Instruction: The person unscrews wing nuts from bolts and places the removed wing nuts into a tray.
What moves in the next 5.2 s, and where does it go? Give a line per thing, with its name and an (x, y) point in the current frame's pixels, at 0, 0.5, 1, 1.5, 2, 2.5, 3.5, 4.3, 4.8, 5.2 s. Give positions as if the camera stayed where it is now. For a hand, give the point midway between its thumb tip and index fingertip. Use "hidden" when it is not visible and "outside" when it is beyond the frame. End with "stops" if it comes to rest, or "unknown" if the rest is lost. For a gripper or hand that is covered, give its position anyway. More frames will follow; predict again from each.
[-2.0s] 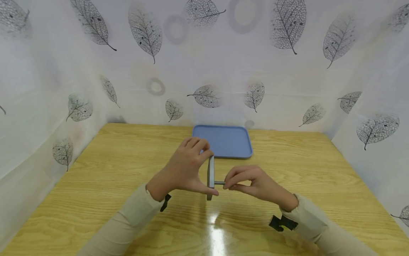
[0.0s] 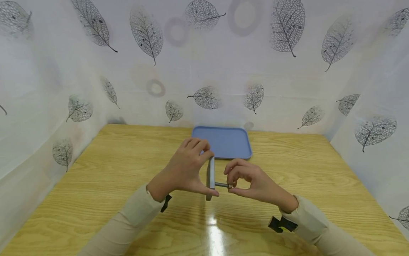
small metal wing nut: (230, 186) (231, 187) (230, 186) (231, 186) (230, 185) (232, 189) (231, 185) (230, 181) (236, 159) (239, 144)
right hand: (229, 189) (229, 190) (230, 192) (229, 190) (228, 189) (230, 195) (228, 188) (228, 182) (234, 161) (236, 146)

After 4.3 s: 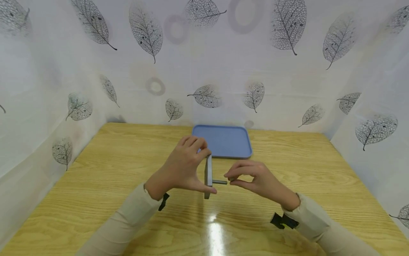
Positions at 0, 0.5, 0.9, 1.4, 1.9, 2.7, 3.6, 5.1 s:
small metal wing nut: (230, 180) (237, 158) (240, 143) (242, 136) hidden hidden (233, 137) (233, 137)
right hand: (228, 182) (234, 160) (237, 145) (240, 138) (238, 137) (230, 138) (240, 134) (211, 178)

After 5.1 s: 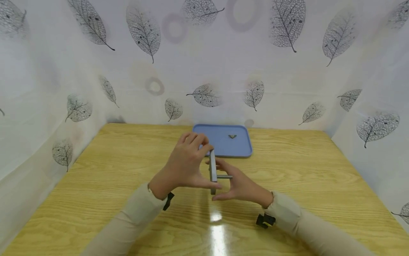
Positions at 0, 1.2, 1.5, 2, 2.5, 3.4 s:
gray metal plate with holes and a bolt: (213, 171) (215, 168) (214, 166) (208, 166) (187, 167) (172, 150)
left hand: (215, 170) (213, 163) (209, 162) (200, 165) (181, 167) (166, 150)
right hand: (210, 178) (218, 171) (220, 169) (215, 168) (194, 171) (179, 157)

